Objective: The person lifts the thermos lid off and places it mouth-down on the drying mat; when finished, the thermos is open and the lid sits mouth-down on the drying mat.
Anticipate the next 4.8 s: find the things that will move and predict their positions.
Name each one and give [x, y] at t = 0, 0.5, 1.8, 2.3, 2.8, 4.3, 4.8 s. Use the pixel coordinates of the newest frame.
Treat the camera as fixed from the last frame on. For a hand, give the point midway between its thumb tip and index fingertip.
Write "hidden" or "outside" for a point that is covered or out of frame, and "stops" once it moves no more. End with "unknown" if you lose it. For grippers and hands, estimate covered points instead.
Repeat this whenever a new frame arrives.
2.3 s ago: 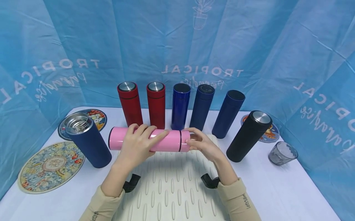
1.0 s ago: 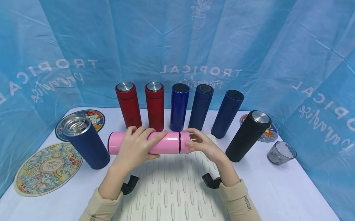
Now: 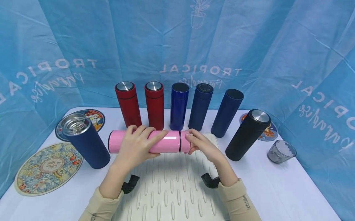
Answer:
pink thermos lid: [185, 141] [186, 141] [185, 141] [185, 141] [186, 142] [189, 141] [198, 136]
right hand: [180, 135] [180, 136] [184, 132] [182, 137] [182, 135] [184, 134] [194, 130]

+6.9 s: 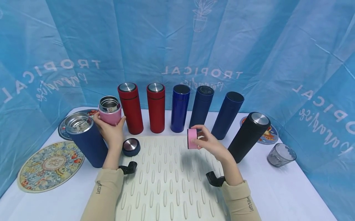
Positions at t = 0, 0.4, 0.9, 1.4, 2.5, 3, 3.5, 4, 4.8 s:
pink thermos body: [112, 118] [107, 119] stops
pink thermos lid: [192, 139] [191, 139] [190, 140] [187, 141] [152, 141] [149, 143] stops
left hand: [109, 113] [102, 112] [103, 112] [119, 121] [129, 135] [129, 135] unknown
right hand: [188, 134] [187, 134] [186, 135] [183, 136] [147, 140] [144, 142] [144, 144] [148, 138] [182, 131]

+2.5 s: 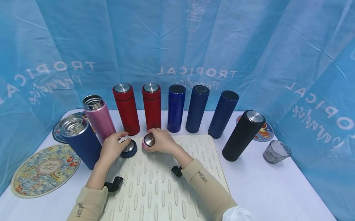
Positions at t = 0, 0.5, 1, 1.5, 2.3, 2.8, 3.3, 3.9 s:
right hand: [144, 140] [141, 143] [141, 144] [144, 138] [179, 130] [196, 131] [199, 134] [199, 134]

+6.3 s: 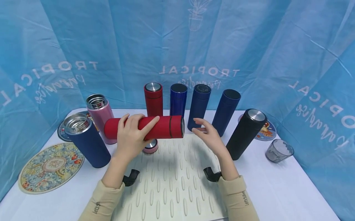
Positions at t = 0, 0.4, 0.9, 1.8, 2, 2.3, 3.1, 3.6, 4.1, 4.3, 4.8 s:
red thermos body: [138, 128] [144, 132] [150, 136] [154, 142] [154, 141] [152, 141] [152, 141] stops
red thermos lid with steel top: [177, 126] [183, 133] [189, 135] [190, 140] [189, 139] stops
left hand: [152, 127] [157, 133] [161, 136] [159, 141] stops
right hand: [189, 124] [184, 123] [182, 127] [182, 133] [181, 133] [181, 133] [180, 130] [179, 130] [179, 131] [178, 133] [178, 137]

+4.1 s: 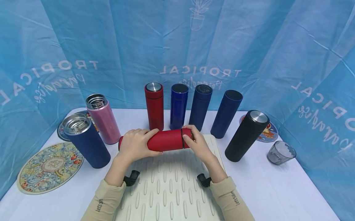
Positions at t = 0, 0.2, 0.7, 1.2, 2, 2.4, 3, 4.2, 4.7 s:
right hand: [179, 132] [179, 133] [178, 138] [183, 133] [183, 136] [182, 137] [184, 135] [186, 136] [187, 132]

